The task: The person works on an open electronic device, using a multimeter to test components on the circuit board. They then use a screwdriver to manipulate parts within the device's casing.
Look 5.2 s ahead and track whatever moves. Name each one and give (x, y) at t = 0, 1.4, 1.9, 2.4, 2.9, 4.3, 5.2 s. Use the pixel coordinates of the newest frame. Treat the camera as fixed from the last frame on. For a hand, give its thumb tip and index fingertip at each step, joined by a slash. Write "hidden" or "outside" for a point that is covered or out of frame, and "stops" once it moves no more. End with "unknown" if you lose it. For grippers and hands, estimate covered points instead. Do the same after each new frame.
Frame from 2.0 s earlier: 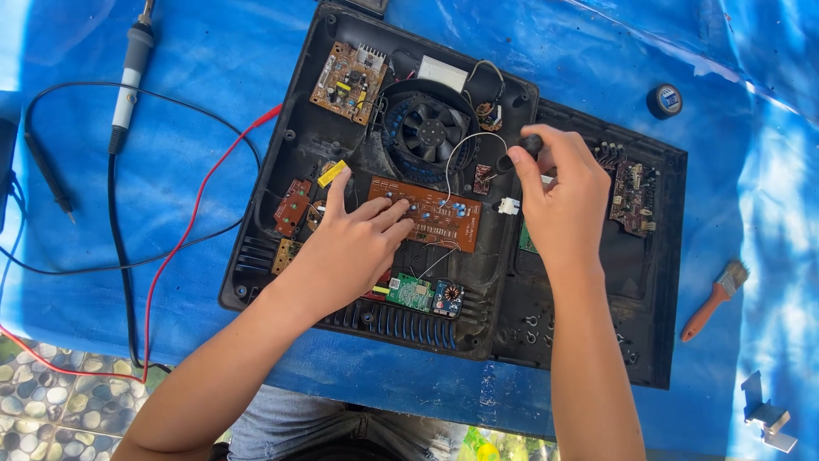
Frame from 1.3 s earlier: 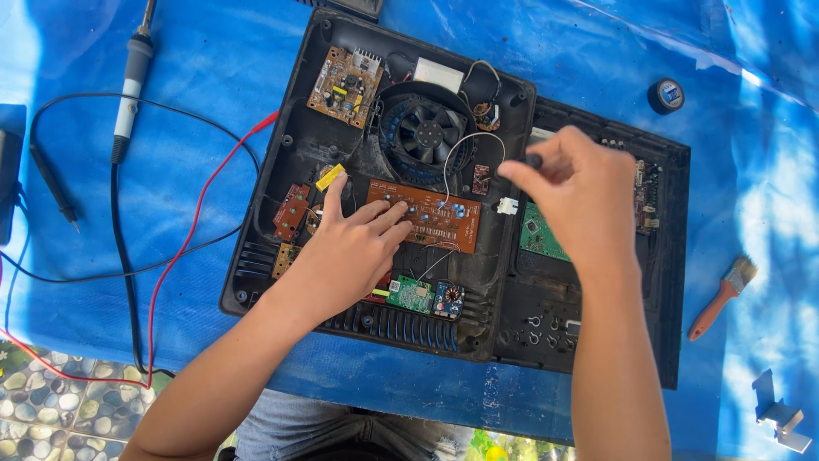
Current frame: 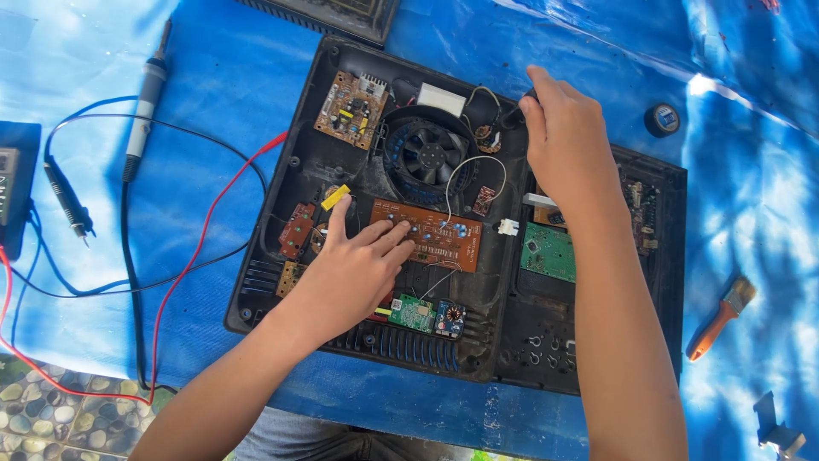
black-handled screwdriver: (517, 114) (539, 113) (595, 116) (517, 182) (492, 194) (472, 114) (362, 64)
right hand: (523, 99)/(528, 66) (537, 99)/(554, 102) (620, 107)/(630, 96) (508, 186)/(509, 188) (489, 209)/(489, 193) (482, 105)/(490, 91) (365, 51)/(366, 27)

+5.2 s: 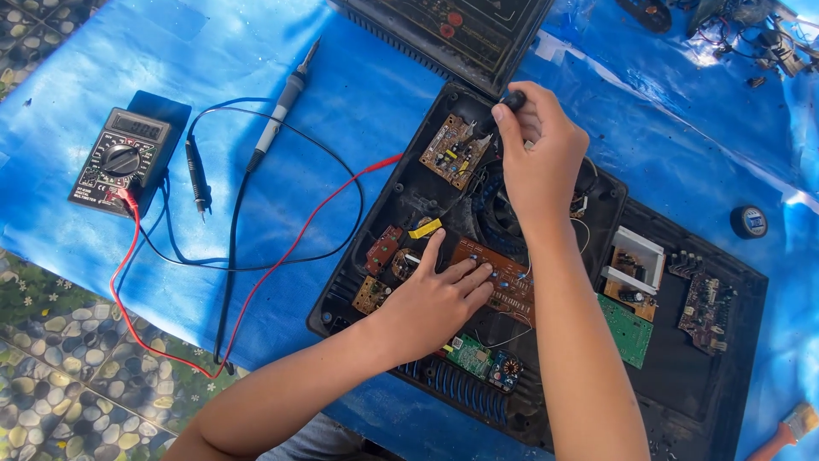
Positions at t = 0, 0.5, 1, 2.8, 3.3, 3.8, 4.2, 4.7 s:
black-handled screwdriver: (494, 118) (486, 116) (484, 114) (529, 419) (410, 302) (405, 308) (392, 312) (408, 307)
left hand: (461, 305)/(488, 288) (459, 310)/(490, 285) (464, 311)/(490, 285) (359, 305)/(365, 299) (368, 301)/(371, 287) (367, 304)/(371, 290) (356, 302)/(364, 285) (364, 306)/(363, 286)
right hand: (501, 107)/(508, 88) (478, 104)/(493, 102) (477, 104)/(489, 99) (509, 422)/(543, 407) (414, 304)/(422, 292) (390, 320)/(401, 303) (388, 330)/(399, 304) (404, 324)/(424, 304)

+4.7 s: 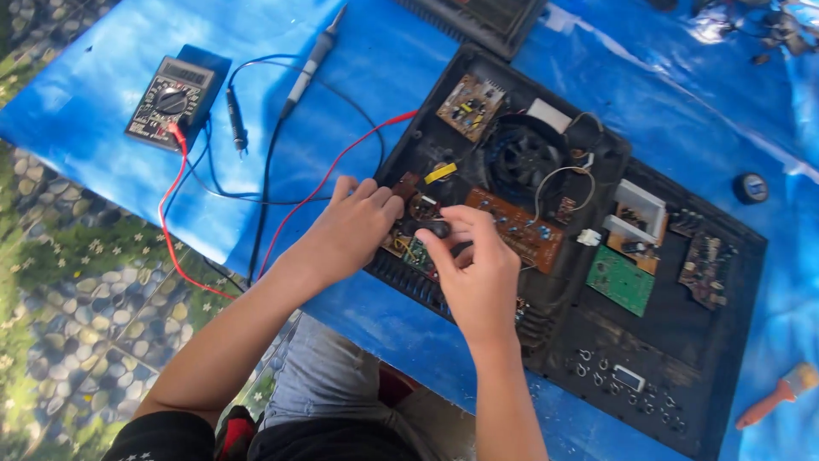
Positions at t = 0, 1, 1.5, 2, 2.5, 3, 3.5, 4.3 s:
black-handled screwdriver: (425, 227) (423, 215) (428, 220) (725, 424) (751, 417) (735, 421) (735, 412) (735, 412)
orange-handled paintbrush: (779, 394) (779, 394) (779, 394) (779, 394) (779, 394) (779, 394) (779, 394) (784, 373)
left hand: (383, 240)/(383, 221) (371, 235)/(388, 226) (377, 237)/(385, 228) (369, 239)/(377, 229) (374, 236)/(379, 223) (402, 233)/(399, 235) (363, 236)/(360, 230) (409, 276)/(404, 260)
right hand: (422, 236)/(440, 218) (425, 220)/(441, 208) (423, 225)/(446, 218) (725, 442)/(730, 451) (733, 433)/(745, 451) (735, 441)/(743, 439) (763, 418)/(763, 425) outside

